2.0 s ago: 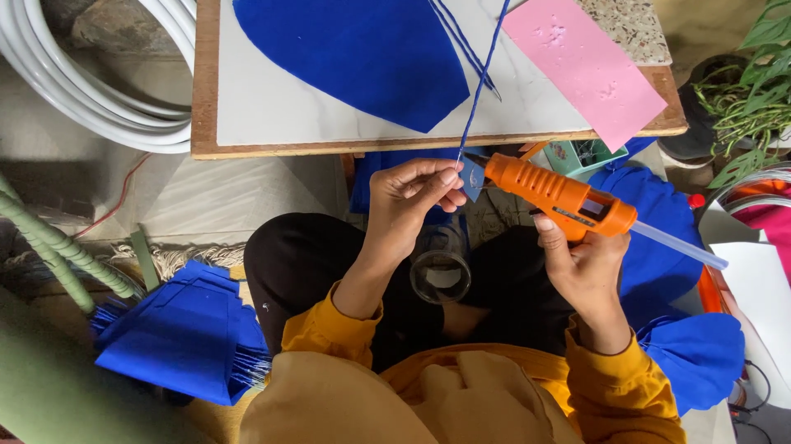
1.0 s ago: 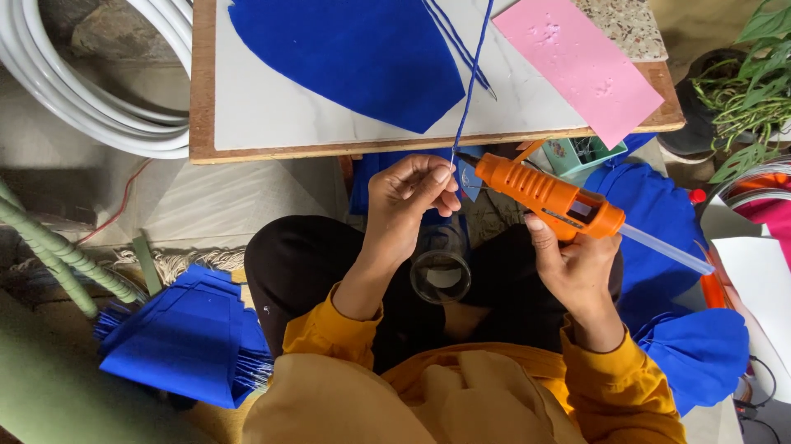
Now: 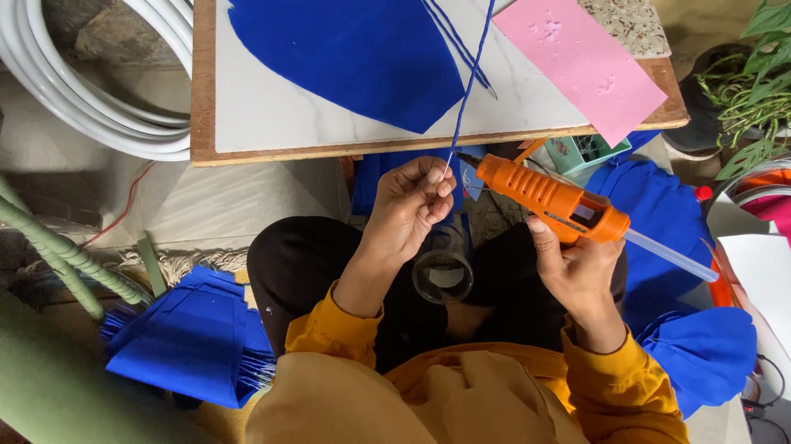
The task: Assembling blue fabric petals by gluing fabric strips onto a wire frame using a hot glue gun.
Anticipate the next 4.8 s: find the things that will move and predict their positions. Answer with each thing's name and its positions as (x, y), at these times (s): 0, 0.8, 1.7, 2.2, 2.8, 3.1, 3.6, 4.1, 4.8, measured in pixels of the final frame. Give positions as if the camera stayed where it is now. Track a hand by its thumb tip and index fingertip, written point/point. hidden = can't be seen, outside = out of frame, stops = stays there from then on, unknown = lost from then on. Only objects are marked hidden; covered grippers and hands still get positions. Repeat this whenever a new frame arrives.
orange hot glue gun: (554, 200) (552, 202) (551, 206) (552, 204) (546, 209) (554, 206) (552, 204) (547, 211) (541, 210)

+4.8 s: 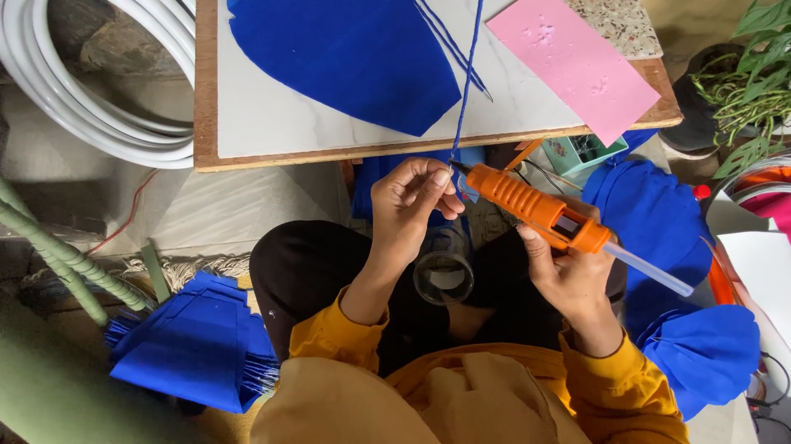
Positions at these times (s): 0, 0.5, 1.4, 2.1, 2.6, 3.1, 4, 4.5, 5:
orange hot glue gun: (540, 210) (695, 84) hidden hidden hidden (647, 34) stops
blue-wrapped wire: (467, 81) (463, 70) (401, 151) (481, 150) (491, 135) (501, 96) (530, 83) (558, 87) (560, 88)
narrow blue fabric strip: hidden hidden hidden hidden hidden (490, 222) (517, 210) (538, 218) (516, 157)
left hand: (442, 173)/(449, 175) (443, 169)/(448, 168) (406, 170)/(402, 160) (468, 186)/(468, 181) (472, 188)/(470, 181) (465, 180)/(472, 178) (473, 191)/(478, 188) (477, 193)/(468, 166) (480, 193)/(471, 166)
right hand: (523, 223)/(551, 204) (676, 118)/(663, 102) (651, 177)/(662, 191) (471, 210)/(476, 207) (471, 215)/(476, 213) (503, 220)/(506, 211) (510, 178)/(516, 170) (507, 175)/(511, 169) (518, 165)/(518, 145)

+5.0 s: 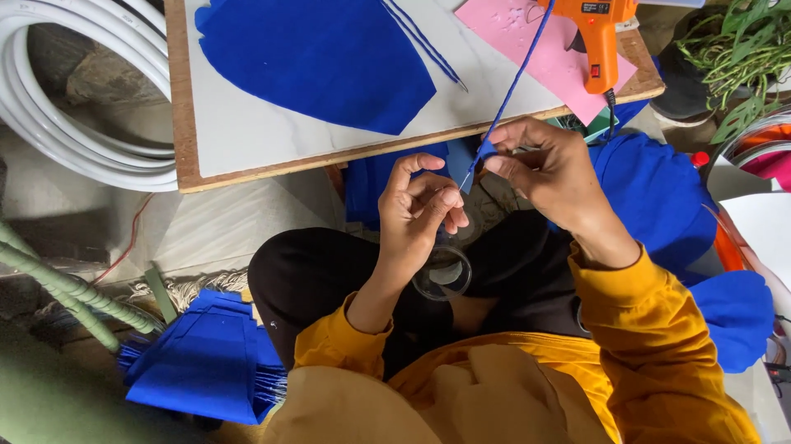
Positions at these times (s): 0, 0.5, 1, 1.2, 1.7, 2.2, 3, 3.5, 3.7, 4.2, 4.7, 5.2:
blue-wrapped wire: (517, 79) (522, 77) (526, 75) (527, 74) (521, 73) (520, 74) (524, 73) (520, 70) (532, 68) (520, 73) (434, 102) (437, 107)
narrow blue fabric strip: (487, 150) (472, 174) (468, 175) (469, 178) (474, 180) (473, 178) (506, 250) (509, 246) (509, 241) (512, 237) (446, 206) (458, 218)
left hand: (453, 190)/(441, 165) (455, 191)/(450, 158) (456, 195)/(459, 169) (455, 195)/(460, 169) (455, 193)/(461, 169) (456, 195)/(462, 171) (455, 195)/(464, 173) (451, 188)/(471, 164) (449, 188)/(476, 166) (463, 191)/(454, 167) (450, 182)/(449, 170) (440, 183)/(445, 175)
right hand: (489, 158)/(488, 139) (481, 174)/(501, 120) (481, 173)/(511, 110) (483, 175)/(512, 113) (491, 173)/(499, 125) (489, 180)/(481, 174) (487, 178)/(482, 170) (483, 180)/(480, 173) (479, 177)/(479, 169) (487, 167)/(483, 172) (454, 203)/(448, 205) (463, 203)/(449, 211)

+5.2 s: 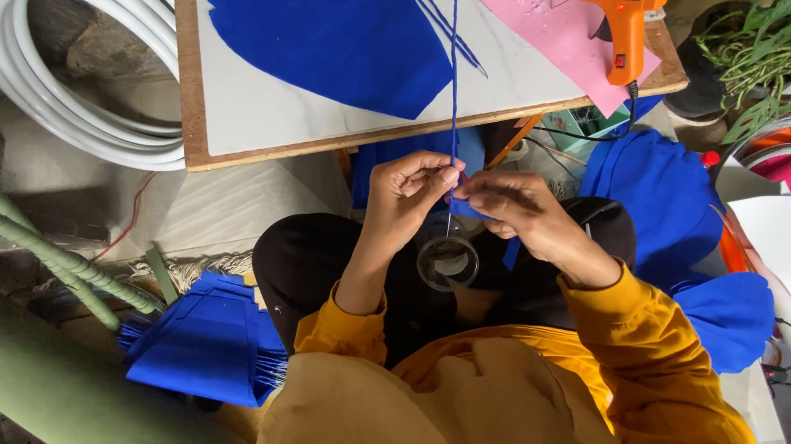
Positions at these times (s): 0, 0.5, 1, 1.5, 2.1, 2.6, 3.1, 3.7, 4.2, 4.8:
blue-wrapped wire: (455, 94) (459, 96) (453, 98) (457, 100) (457, 100) (460, 102) (464, 103) (481, 108) (496, 111) (461, 107)
narrow blue fabric strip: (471, 210) (503, 256) (469, 211) (452, 208) (455, 207) (460, 210) (463, 211) (472, 218) (476, 222) (466, 199)
left hand: (454, 173)/(459, 165) (460, 173)/(465, 165) (448, 171)/(454, 162) (453, 172)/(456, 161) (454, 172)/(457, 164) (462, 175)/(463, 167) (463, 178)/(465, 172) (476, 186)/(478, 181) (482, 193)/(485, 184) (461, 177)/(463, 170)
right hand: (477, 195)/(462, 202) (464, 211)/(457, 209) (488, 200)/(472, 173) (569, 187)/(557, 206) (584, 178)/(568, 215) (546, 181)/(529, 221) (536, 188)/(529, 203) (488, 216)/(473, 210) (482, 224)/(474, 221) (526, 185)/(512, 171)

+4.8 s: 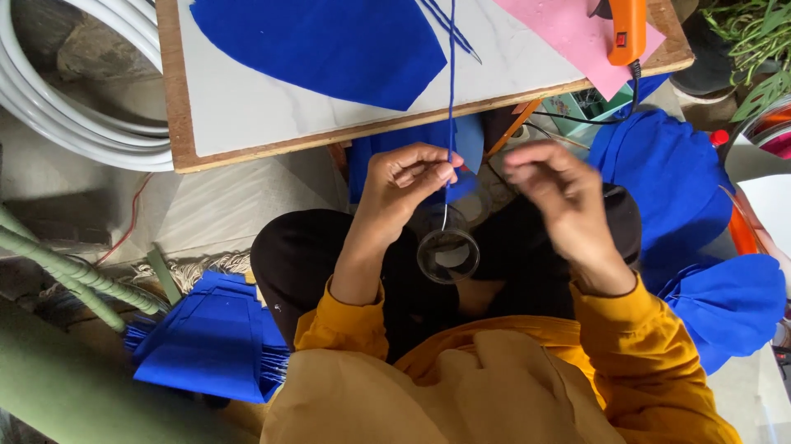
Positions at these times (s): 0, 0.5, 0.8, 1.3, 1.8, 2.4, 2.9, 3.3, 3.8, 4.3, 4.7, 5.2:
blue-wrapped wire: (451, 94) (457, 93) (454, 94) (463, 94) (468, 98) (464, 93) (468, 93) (475, 97) (495, 99) (481, 99) (500, 95) (482, 104)
narrow blue fabric strip: (460, 189) (454, 196) (454, 196) (463, 198) (484, 225) (480, 189) (478, 194) (477, 198) (488, 192) (477, 194) (506, 192) (532, 248)
left hand: (453, 167)/(456, 159) (458, 171)/(461, 163) (458, 170)/(461, 162) (465, 173)/(467, 163) (471, 183)/(468, 168) (476, 170)/(466, 166) (473, 175)/(475, 177) (474, 176)/(475, 180) (482, 172)/(490, 169) (473, 172)/(474, 173) (486, 172)/(488, 168) (479, 190)/(483, 187)
right hand: (522, 172)/(507, 158) (531, 182)/(522, 194) (516, 194)/(525, 191) (492, 195)/(468, 178) (472, 203)/(464, 206) (475, 190)/(474, 188) (488, 192)/(477, 194) (481, 192)/(477, 196) (476, 190)/(475, 192) (480, 189)/(475, 188) (478, 192)/(482, 186) (479, 202)/(477, 205)

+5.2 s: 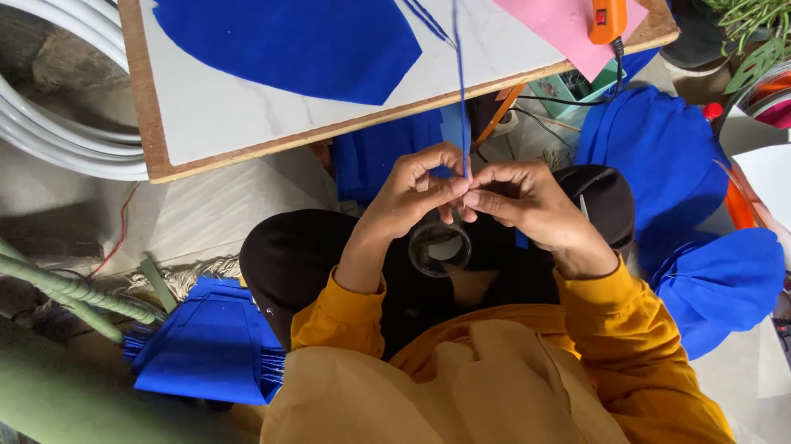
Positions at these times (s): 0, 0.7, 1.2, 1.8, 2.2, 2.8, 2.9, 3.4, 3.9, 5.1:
blue-wrapped wire: (462, 91) (461, 82) (470, 87) (470, 85) (494, 95) (485, 110) (489, 119) (471, 118) (475, 108) (480, 105)
narrow blue fabric strip: (522, 238) (485, 188) (475, 193) (491, 186) (482, 187) (509, 189) (523, 184) (520, 186) (527, 192) (516, 204)
black-handled scissors: (583, 208) (583, 208) (583, 208) (583, 208) (583, 208) (583, 208) (583, 208) (592, 245) (539, 246) (615, 223)
left hand: (465, 182)/(469, 177) (469, 158)/(459, 160) (472, 175)/(473, 173) (479, 160)/(466, 163) (479, 176)/(482, 169) (480, 179)/(478, 170) (486, 181)/(484, 174) (490, 184)/(487, 177) (497, 192)/(494, 185) (510, 196)/(506, 185)
right hand: (466, 194)/(464, 197) (471, 184)/(469, 177) (483, 186)/(471, 188) (472, 182)/(476, 180) (475, 185)/(471, 188) (530, 192)/(533, 174) (601, 204)/(602, 194) (580, 283)/(590, 256) (504, 301)/(528, 245) (573, 244)/(616, 222)

